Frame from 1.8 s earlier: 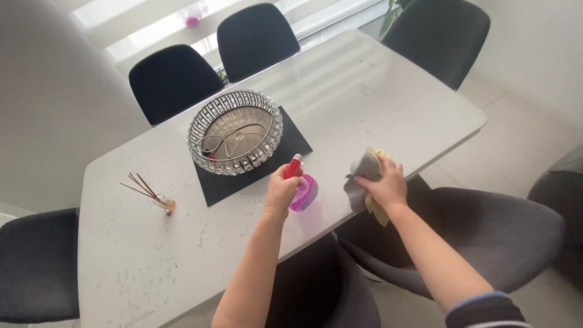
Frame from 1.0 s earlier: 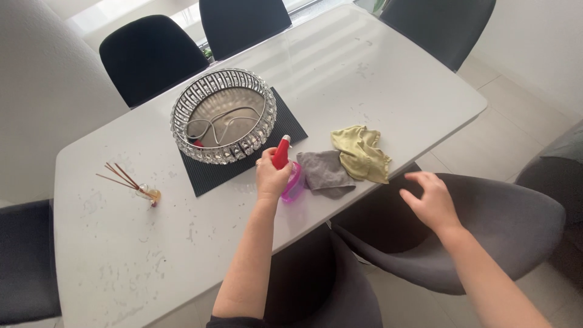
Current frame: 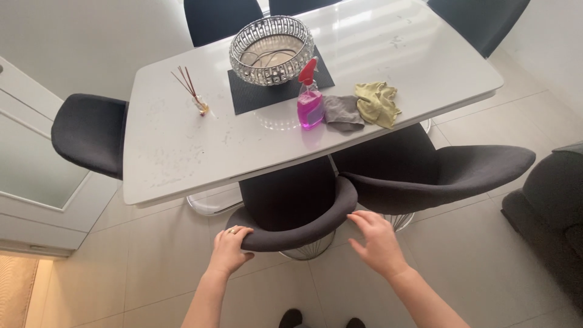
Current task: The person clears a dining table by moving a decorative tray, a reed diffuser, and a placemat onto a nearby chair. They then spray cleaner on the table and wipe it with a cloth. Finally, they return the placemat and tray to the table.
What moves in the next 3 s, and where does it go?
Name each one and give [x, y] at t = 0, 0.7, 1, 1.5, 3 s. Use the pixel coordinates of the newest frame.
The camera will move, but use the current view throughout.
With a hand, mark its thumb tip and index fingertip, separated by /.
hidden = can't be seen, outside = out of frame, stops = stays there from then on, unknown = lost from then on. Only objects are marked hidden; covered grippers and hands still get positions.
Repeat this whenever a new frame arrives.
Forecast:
dark grey dining chair: [291, 208] [292, 218] [299, 245] outside [295, 312]
left hand: [252, 257]/[252, 234] [241, 257]/[248, 249] [243, 299]/[251, 289] outside [190, 228]/[195, 231]
right hand: [350, 241]/[349, 216] [333, 250]/[327, 247] [347, 297]/[339, 293] outside [335, 273]/[349, 281]

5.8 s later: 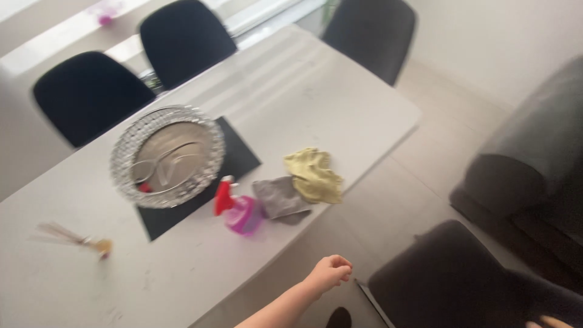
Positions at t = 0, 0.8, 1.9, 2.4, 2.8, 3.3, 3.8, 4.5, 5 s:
round crystal tray: [168, 156] [168, 156] [187, 150] [129, 110] [261, 143] [515, 269] [520, 302] [514, 322] [520, 318]
glass reed diffuser: [96, 244] [96, 244] [97, 241] [73, 264] [139, 282] [278, 285] [371, 281] [419, 265] [459, 283]
left hand: [347, 271]/[351, 270] [131, 289]/[132, 284] [120, 236]/[108, 239] [105, 259]/[99, 255] [166, 284]/[166, 270] [292, 293]/[291, 277] [370, 291]/[367, 275] [411, 275]/[407, 259] [445, 294]/[450, 275]
right hand: [533, 313]/[538, 306] [196, 273]/[195, 272] [204, 179]/[214, 180] [139, 161]/[154, 153] [251, 214]/[271, 198] outside/[499, 325] outside outside [429, 292]/[444, 274]

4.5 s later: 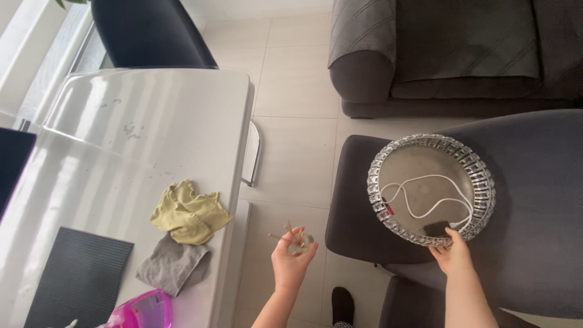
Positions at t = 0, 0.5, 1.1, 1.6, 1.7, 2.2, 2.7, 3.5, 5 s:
round crystal tray: [431, 190] [417, 186] stops
glass reed diffuser: [300, 242] [335, 233] [413, 169] [410, 166] stops
black ribbed placemat: [82, 280] [82, 280] [82, 280] [82, 280] [82, 280] [82, 280] [82, 280] [101, 279] hidden
left hand: [315, 244]/[305, 230] [347, 239]/[340, 219] [331, 244]/[337, 241] [275, 271]/[281, 267] [274, 271]/[280, 266] [232, 308]/[236, 299] outside outside outside
right hand: [447, 229]/[447, 232] [332, 252]/[335, 222] [401, 170]/[408, 169] [400, 169]/[412, 162] [398, 173]/[417, 161] [332, 234]/[336, 220] outside [116, 267]/[127, 258] unknown

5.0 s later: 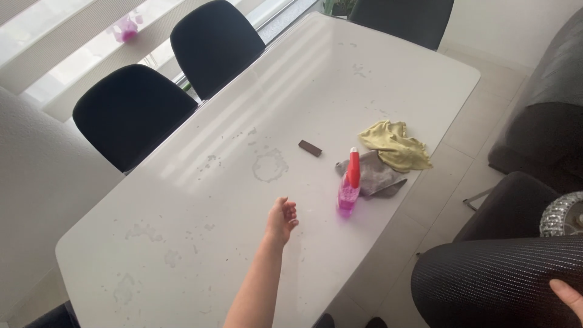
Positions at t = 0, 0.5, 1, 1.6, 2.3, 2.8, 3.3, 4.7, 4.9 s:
black ribbed placemat: hidden hidden [522, 267] [553, 325] outside outside outside outside outside
small dark brown bar: [310, 148] [312, 148] [313, 151] [411, 69] outside outside outside hidden hidden
left hand: [287, 200]/[295, 205] [314, 148]/[303, 161] [315, 151]/[303, 157] [398, 66]/[389, 77] outside outside outside outside outside

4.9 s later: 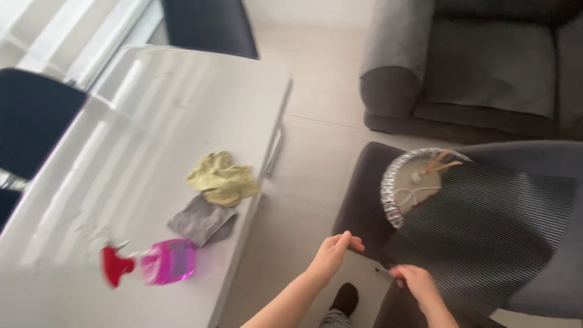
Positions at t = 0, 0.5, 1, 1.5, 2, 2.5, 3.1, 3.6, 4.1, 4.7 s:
pink spray bottle with red trigger: [157, 262] [157, 262] [162, 256] [249, 278] [301, 269] [307, 271] [290, 281] outside outside outside
yellow cloth: [222, 179] [222, 179] [222, 179] [222, 179] [222, 179] [222, 179] [240, 220] [219, 315] outside outside
grey cloth: [202, 220] [202, 220] [202, 220] [202, 220] [202, 220] [202, 220] [236, 256] outside outside outside
left hand: [349, 234]/[362, 250] outside outside [151, 285]/[137, 277] [259, 315]/[263, 297] [220, 226]/[213, 186] [228, 237]/[227, 235] [174, 308]/[216, 317] outside outside
right hand: [400, 270]/[393, 271] [266, 281]/[269, 274] [129, 266]/[128, 247] [218, 272]/[216, 254] [282, 256]/[281, 240] [289, 261]/[288, 249] [256, 264]/[262, 245] outside outside outside

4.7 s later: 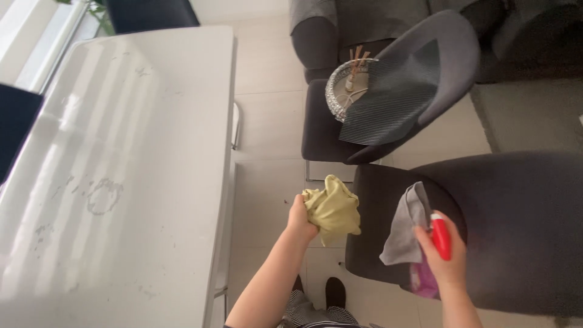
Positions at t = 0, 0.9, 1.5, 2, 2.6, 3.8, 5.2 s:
pink spray bottle with red trigger: [430, 262] [237, 252] [242, 271] [171, 223] [168, 135] [240, 181] outside
yellow cloth: [332, 209] outside outside [133, 315] [130, 295] [142, 298] outside
left hand: [308, 197]/[316, 198] outside outside outside [99, 305]/[115, 314] [128, 303]/[129, 310] outside
right hand: [418, 232]/[433, 222] [205, 235]/[216, 235] [208, 266]/[219, 261] [134, 210]/[142, 209] [133, 114]/[143, 111] [219, 151]/[224, 152] outside

